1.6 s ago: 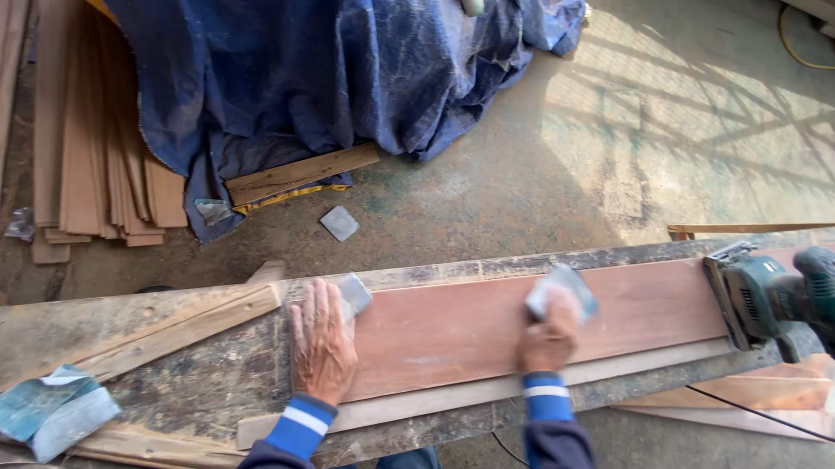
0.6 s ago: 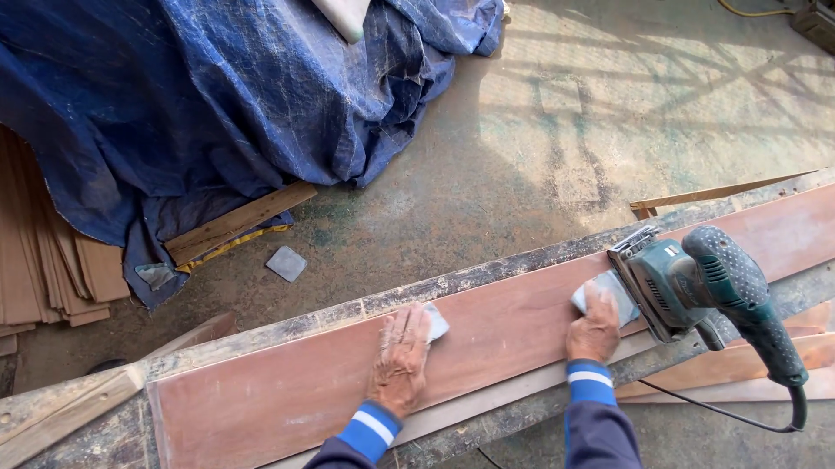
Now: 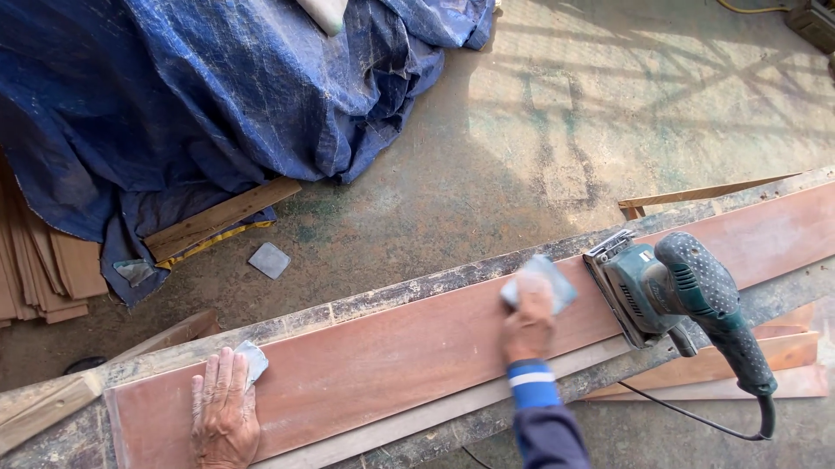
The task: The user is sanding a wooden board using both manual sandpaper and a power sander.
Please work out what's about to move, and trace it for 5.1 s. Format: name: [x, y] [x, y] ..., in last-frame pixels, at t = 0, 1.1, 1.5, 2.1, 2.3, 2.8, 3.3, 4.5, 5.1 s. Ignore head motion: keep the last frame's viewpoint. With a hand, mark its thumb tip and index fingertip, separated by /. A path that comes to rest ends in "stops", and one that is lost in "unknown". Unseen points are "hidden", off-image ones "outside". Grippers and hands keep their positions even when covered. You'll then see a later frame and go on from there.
large folded gray-teal sandpaper: [540, 287] [452, 307] [547, 288] [482, 362] [488, 353] [495, 364] [517, 363] [569, 353] [421, 430]
small gray sandpaper piece: [249, 362] [251, 367] [251, 369] [256, 366] [254, 367] [252, 365] [251, 365] [254, 363] [234, 393]
left hand: [252, 388]/[241, 357] [254, 394]/[242, 361] [255, 395]/[243, 361] [261, 394]/[249, 362] [260, 395]/[247, 361] [256, 391]/[245, 360] [255, 393]/[244, 361] [258, 389]/[246, 356] [219, 415]/[230, 383]
right hand: [521, 299]/[523, 278] [441, 330]/[441, 307] [536, 303]/[534, 282] [471, 378]/[472, 357] [478, 371]/[476, 350] [484, 379]/[484, 362] [511, 375]/[511, 355] [559, 367]/[565, 346] [407, 443]/[409, 421]

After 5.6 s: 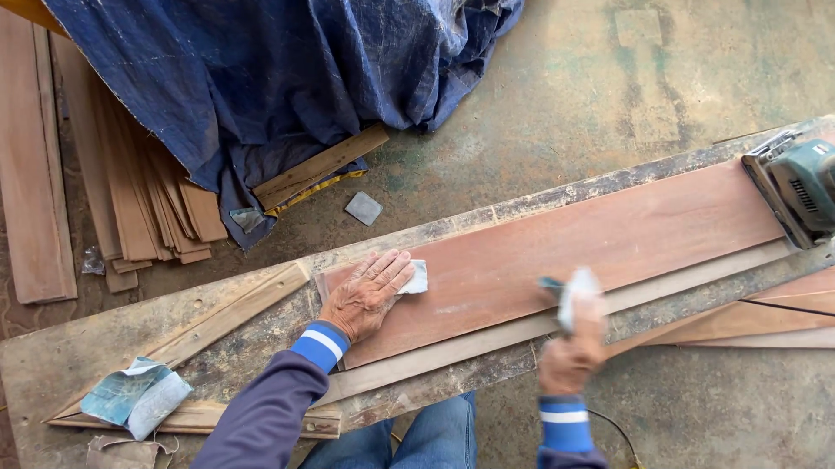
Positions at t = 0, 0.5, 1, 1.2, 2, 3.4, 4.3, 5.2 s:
large folded gray-teal sandpaper: [574, 298] [560, 318] [560, 312] [437, 357] [530, 278] [592, 268] [697, 243] [446, 306]
small gray sandpaper piece: [410, 276] [411, 274] [411, 274] [412, 273] [405, 276] [412, 282] [384, 295] [343, 333]
left hand: [396, 292]/[411, 265] [398, 291]/[410, 263] [396, 292]/[410, 264] [397, 290]/[411, 262] [404, 298]/[397, 267] [412, 305]/[405, 274] [393, 318]/[375, 291] [353, 355]/[326, 331]
right hand: [564, 323]/[571, 295] [538, 334]/[538, 315] [530, 331]/[534, 312] [425, 372]/[423, 353] [539, 291]/[527, 270] [582, 285]/[587, 265] [682, 263]/[677, 242] [465, 325]/[431, 317]

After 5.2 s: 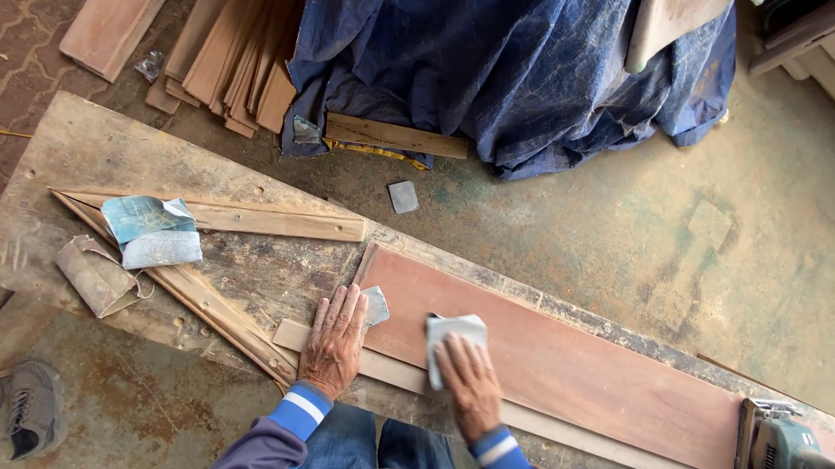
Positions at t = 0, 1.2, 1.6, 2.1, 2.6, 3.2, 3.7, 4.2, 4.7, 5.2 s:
large folded gray-teal sandpaper: [457, 345] [513, 370] [494, 364] [501, 367] [499, 366] [467, 354] [450, 346] [600, 348] [599, 354] [520, 340]
small gray sandpaper piece: [372, 306] [378, 303] [375, 307] [376, 307] [375, 309] [374, 309] [374, 310] [562, 390] [565, 374] [405, 300]
left hand: [364, 328]/[362, 294] [382, 327]/[360, 301] [381, 329]/[357, 303] [382, 329]/[358, 302] [381, 329]/[356, 305] [381, 331]/[357, 304] [380, 330]/[356, 305] [548, 404]/[545, 377] [550, 378]/[548, 348] [407, 322]/[390, 295]
right hand: [458, 370]/[440, 346] [519, 403]/[496, 377] [504, 399]/[478, 374] [501, 399]/[478, 375] [509, 398]/[480, 375] [475, 382]/[446, 363] [456, 377]/[432, 355] [608, 381]/[584, 352] [603, 379]/[582, 357] [536, 372]/[506, 348]

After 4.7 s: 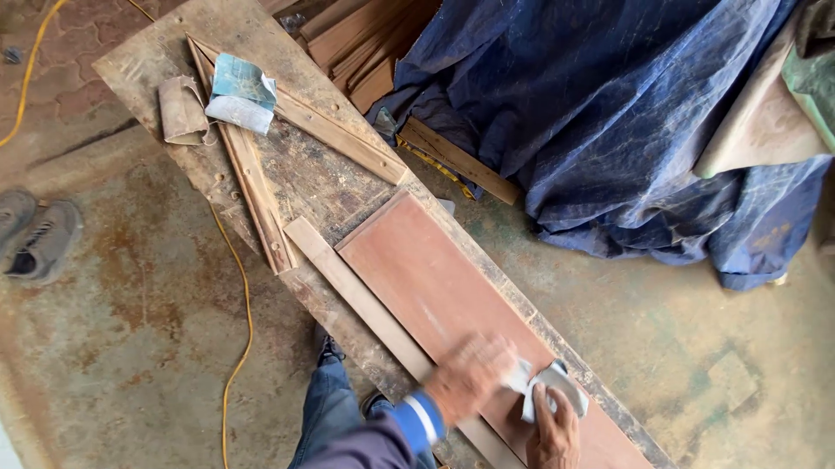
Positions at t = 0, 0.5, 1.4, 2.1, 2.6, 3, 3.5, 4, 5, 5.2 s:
large folded gray-teal sandpaper: [556, 391] [488, 337] [470, 300] [489, 348] [577, 455] [507, 372] [417, 264] [408, 236] [497, 335] [413, 241]
small gray sandpaper piece: [517, 375] [405, 244] [403, 240] [402, 242] [531, 430] [382, 258] [360, 280] [352, 270] [344, 262] [341, 258]
left hand: [501, 375]/[512, 344] [397, 264]/[395, 233] [395, 261]/[393, 231] [393, 261]/[391, 230] [513, 432]/[528, 405] [370, 275]/[368, 247] [332, 286]/[358, 260] [329, 282]/[351, 251] [321, 275]/[342, 248] [320, 264]/[343, 244]
right hand: [550, 418]/[538, 386] [490, 374]/[472, 338] [472, 347]/[455, 309] [487, 390]/[471, 349] [557, 459]/[564, 442] unknown

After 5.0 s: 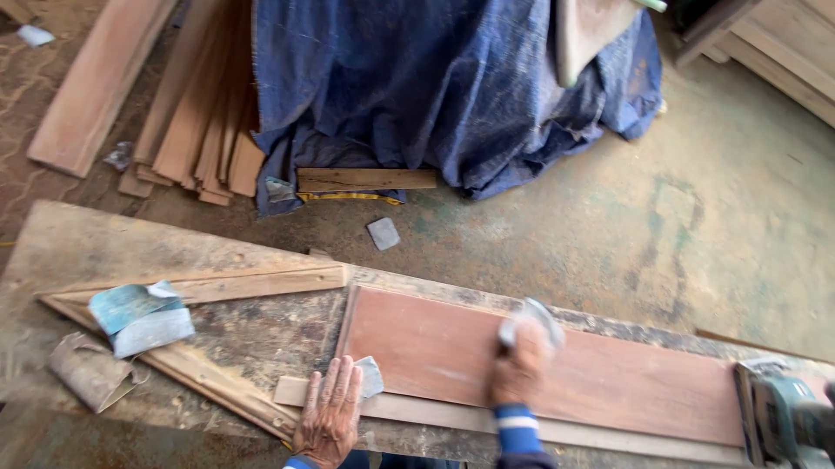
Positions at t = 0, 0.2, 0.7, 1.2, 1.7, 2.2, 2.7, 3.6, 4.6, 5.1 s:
large folded gray-teal sandpaper: [532, 328] [409, 310] [532, 349] [624, 406] [615, 408] [674, 415] [650, 395] [637, 430] [598, 440] [567, 442]
small gray sandpaper piece: [367, 378] [362, 376] [385, 331] [381, 329] [379, 327] [377, 329] [374, 326] [611, 367] [504, 349] [476, 336]
left hand: [356, 404]/[356, 369] [347, 395]/[354, 364] [373, 355]/[378, 322] [372, 353]/[373, 322] [370, 355]/[372, 322] [369, 354]/[372, 321] [366, 351]/[369, 319] [582, 368]/[613, 354] [481, 355]/[509, 338] [457, 347]/[474, 333]
right hand: [516, 353]/[520, 325] [398, 337]/[392, 308] [513, 363]/[527, 343] [610, 408]/[615, 396] [609, 421]/[614, 398] [640, 410]/[654, 399] [619, 400]/[643, 388] [628, 450]/[632, 423] [584, 461]/[596, 431] [542, 459]/[550, 429]

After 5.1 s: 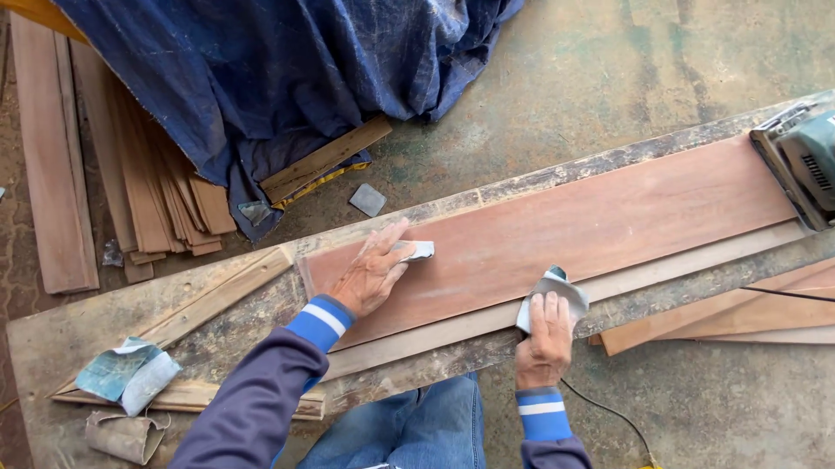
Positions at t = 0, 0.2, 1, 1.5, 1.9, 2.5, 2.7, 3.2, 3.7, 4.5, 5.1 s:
large folded gray-teal sandpaper: [553, 301] [430, 337] [543, 265] [609, 234] [708, 193] [711, 194] [708, 196] [713, 193] [563, 231] [674, 192] [700, 188]
small gray sandpaper piece: [416, 250] [414, 249] [415, 251] [516, 238] [602, 237] [634, 232] [612, 240] [630, 233] [496, 234] [496, 235] [429, 249]
left hand: [403, 268]/[414, 249] [403, 264]/[413, 246] [404, 274]/[411, 240] [506, 258]/[513, 225] [581, 247]/[597, 222] [611, 241]/[632, 218] [585, 247]/[612, 229] [602, 242]/[624, 219] [489, 255]/[493, 222] [481, 257]/[482, 223] [438, 261]/[408, 238]
right hand: [539, 328]/[531, 298] [423, 358]/[417, 332] [539, 283]/[530, 259] [610, 255]/[597, 231] [704, 219]/[691, 191] [703, 220]/[692, 193] [704, 222]/[690, 193] [705, 221]/[694, 193] [563, 258]/[549, 231] [668, 214]/[657, 192] [698, 217]/[682, 190]

